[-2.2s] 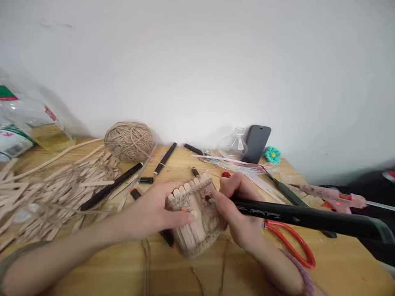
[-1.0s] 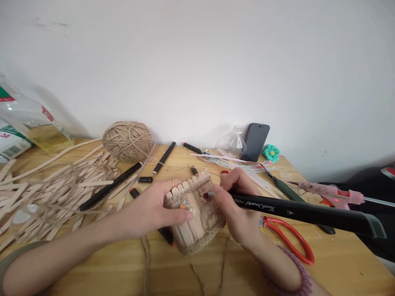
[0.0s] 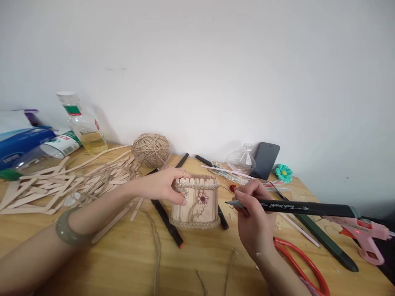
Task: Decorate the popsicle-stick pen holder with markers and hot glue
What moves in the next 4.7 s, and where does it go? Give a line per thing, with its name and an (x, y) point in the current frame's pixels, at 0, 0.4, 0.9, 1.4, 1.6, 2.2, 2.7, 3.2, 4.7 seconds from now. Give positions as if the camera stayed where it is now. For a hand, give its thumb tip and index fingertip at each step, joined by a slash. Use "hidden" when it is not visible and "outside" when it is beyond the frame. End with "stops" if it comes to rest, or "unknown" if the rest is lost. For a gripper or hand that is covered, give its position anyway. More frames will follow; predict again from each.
popsicle-stick pen holder: (195, 202) (198, 205) (197, 204) (201, 210) (201, 210) (201, 211) (201, 212) (202, 212) (184, 173)
black marker with green ends: (293, 208) (294, 219) (283, 216) (284, 242) (279, 246) (272, 243) (273, 247) (275, 251) (273, 208)
left hand: (187, 204)/(190, 194) (194, 209)/(200, 200) (197, 209)/(203, 195) (192, 222)/(210, 197) (196, 225)/(214, 200) (196, 224)/(210, 203) (196, 224)/(208, 205) (195, 223)/(210, 203) (158, 180)/(155, 182)
right hand: (236, 189)/(247, 203) (229, 189)/(238, 201) (226, 191)/(235, 204) (213, 202)/(225, 216) (206, 206)/(218, 218) (205, 203)/(217, 215) (205, 205)/(218, 220) (211, 204)/(223, 219) (247, 183)/(230, 181)

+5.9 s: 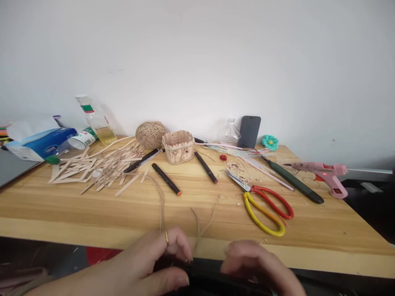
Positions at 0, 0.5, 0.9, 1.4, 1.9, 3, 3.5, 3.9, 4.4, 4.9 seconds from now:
black marker with green ends: (207, 271) (193, 219) (187, 197) (183, 179) stops
black marker with red ends: (167, 179) (167, 179) (167, 179) (171, 182) (202, 191) (201, 193) (206, 187) (208, 183) (216, 184) (210, 183)
black marker with orange ends: (200, 141) (200, 141) (200, 141) (200, 141) (200, 141) (200, 141) (200, 141) (200, 141) (204, 142) (204, 116)

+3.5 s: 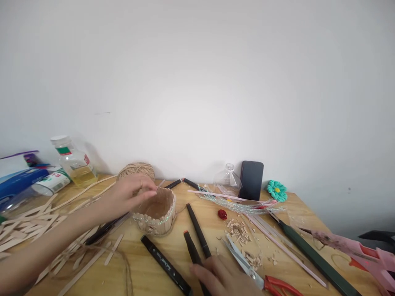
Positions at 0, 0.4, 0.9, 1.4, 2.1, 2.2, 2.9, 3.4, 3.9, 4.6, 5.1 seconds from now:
popsicle-stick pen holder: (155, 211) (154, 212) (154, 212) (154, 212) (154, 212) (154, 212) (154, 212) (162, 212) outside outside outside
black marker with red ends: (192, 286) (198, 266) (209, 269) (202, 263) (174, 272) stops
black marker with orange ends: (193, 184) (193, 184) (197, 186) (196, 166) outside outside outside (274, 292) (237, 277) (225, 290) (226, 288)
left hand: (155, 192)/(157, 193) (189, 176)/(191, 180) (191, 181)/(192, 187) (191, 174)/(188, 177) outside outside (128, 248)/(139, 236) (142, 217)/(147, 212) (132, 271)/(126, 286) (136, 281)/(131, 293) (137, 282)/(134, 291)

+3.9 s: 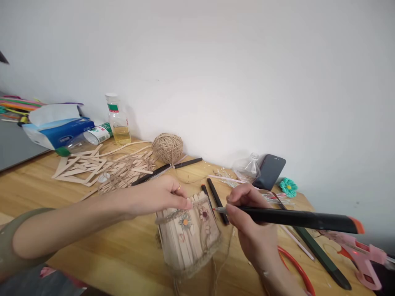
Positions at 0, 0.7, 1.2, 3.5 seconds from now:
popsicle-stick pen holder: (188, 234) (191, 241) (191, 242) (207, 165)
black marker with orange ends: (290, 218) (264, 229) (265, 228) (314, 256)
left hand: (193, 205)/(185, 214) (192, 213)/(182, 221) (191, 214)/(183, 221) (205, 180)/(207, 170)
right hand: (224, 201)/(232, 207) (207, 212)/(217, 227) (209, 211)/(218, 225) (287, 229)/(270, 220)

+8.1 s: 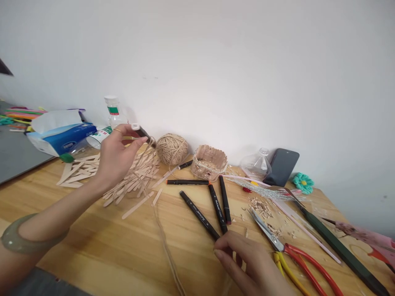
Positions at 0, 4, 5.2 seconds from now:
black marker with cream ends: (142, 133) outside hidden
left hand: (145, 137)/(143, 127) outside outside

